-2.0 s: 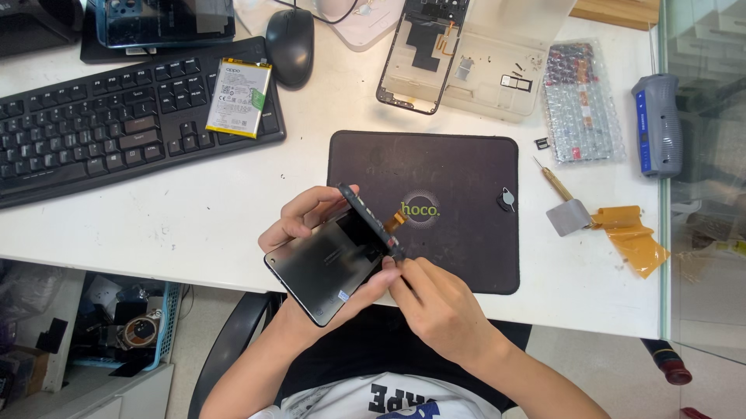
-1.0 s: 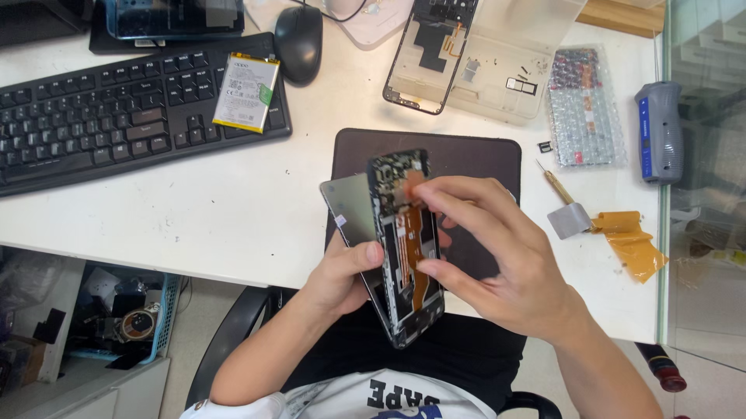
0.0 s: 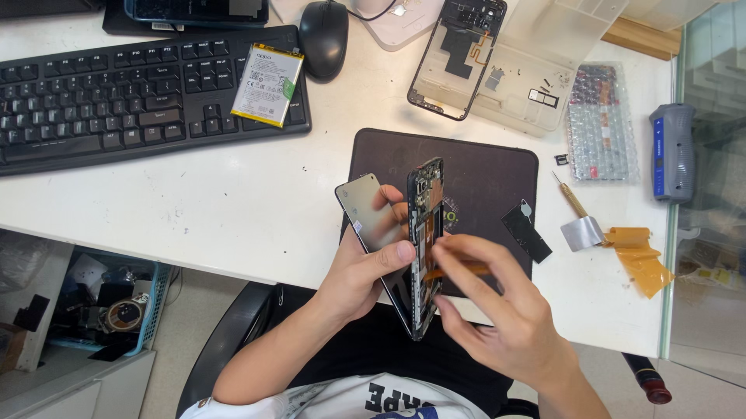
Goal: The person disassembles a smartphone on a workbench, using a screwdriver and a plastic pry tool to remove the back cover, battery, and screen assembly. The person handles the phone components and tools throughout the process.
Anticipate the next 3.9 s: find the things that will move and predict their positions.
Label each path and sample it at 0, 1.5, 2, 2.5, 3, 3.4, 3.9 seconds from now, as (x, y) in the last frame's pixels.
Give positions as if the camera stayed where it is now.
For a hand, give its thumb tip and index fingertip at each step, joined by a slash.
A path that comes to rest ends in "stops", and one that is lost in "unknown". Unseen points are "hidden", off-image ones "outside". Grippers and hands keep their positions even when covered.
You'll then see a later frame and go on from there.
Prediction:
phone screen panel with orange flex cable: (375, 239) (383, 237) (382, 238) (389, 242) (393, 249) (412, 247) (403, 235)
phone midframe with circuit board: (425, 247) (431, 247) (431, 240) (439, 247) (425, 265) (444, 256) (466, 243)
left hand: (411, 247)/(404, 197) (422, 254)/(413, 192) (426, 242)/(404, 188) (432, 242)/(413, 195) (445, 306)/(432, 206) (459, 299)/(427, 188) (449, 285)/(402, 173)
right hand: (443, 297)/(441, 256) (439, 290)/(451, 271) (446, 273)/(451, 251) (447, 277)/(458, 268) (446, 279)/(444, 264) (456, 320)/(459, 220) (451, 312)/(505, 213)

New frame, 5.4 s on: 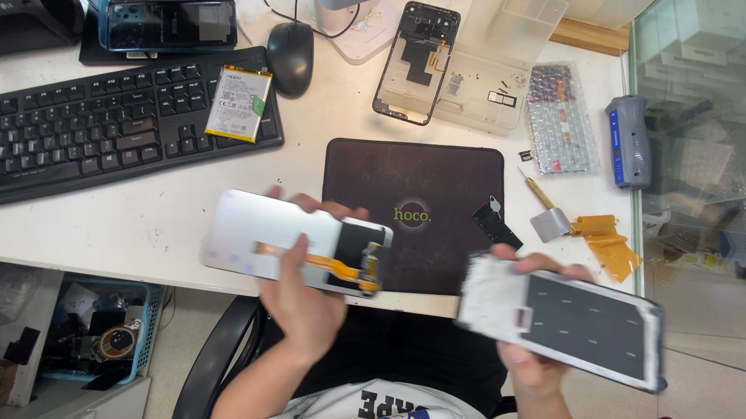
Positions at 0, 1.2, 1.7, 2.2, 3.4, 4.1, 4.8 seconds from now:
phone screen panel with orange flex cable: (297, 242) (66, 112) (48, 51) (210, 205) (204, 215) (179, 206) (171, 206)
phone midframe with circuit board: (562, 322) (438, 239) (437, 230) (423, 224) (418, 232) (419, 228) (436, 220)
left hand: (308, 241)/(285, 187) (54, 74)/(32, 76) (54, 12)/(40, 17) (235, 201)/(217, 177) (227, 251)/(190, 168) (190, 245)/(171, 174) (407, 266)/(407, 186)
right hand: (502, 341)/(560, 278) (428, 243)/(418, 205) (431, 234)/(429, 200) (425, 244)/(417, 194) (422, 265)/(416, 196) (518, 213)/(542, 166) (538, 218)/(560, 189)

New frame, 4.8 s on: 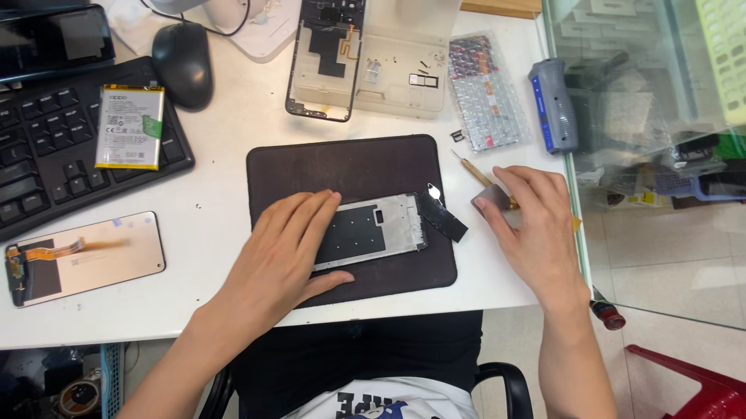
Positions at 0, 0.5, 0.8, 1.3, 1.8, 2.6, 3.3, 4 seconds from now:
phone midframe with circuit board: (364, 230) (365, 240) (377, 243) (401, 275) (401, 275) (430, 283) (365, 223) (390, 275)
thin black plastic pry sheet: (443, 218) (441, 222) (472, 226) (603, 300) stops
silver precision knife: hidden hidden hidden hidden hidden hidden outside (485, 243)
left hand: (348, 280)/(331, 198) (350, 286)/(337, 225) (343, 285)/(334, 225) (460, 364)/(478, 328) outside/(562, 395) (389, 312)/(392, 252) (376, 280)/(337, 219) (363, 341)/(387, 270)
right hand: (482, 204)/(498, 171) (446, 248)/(455, 216) (465, 250)/(477, 227) (636, 315)/(658, 291) (506, 252)/(506, 246) (500, 321)/(504, 306) (580, 397)/(572, 377) (481, 245)/(487, 235)

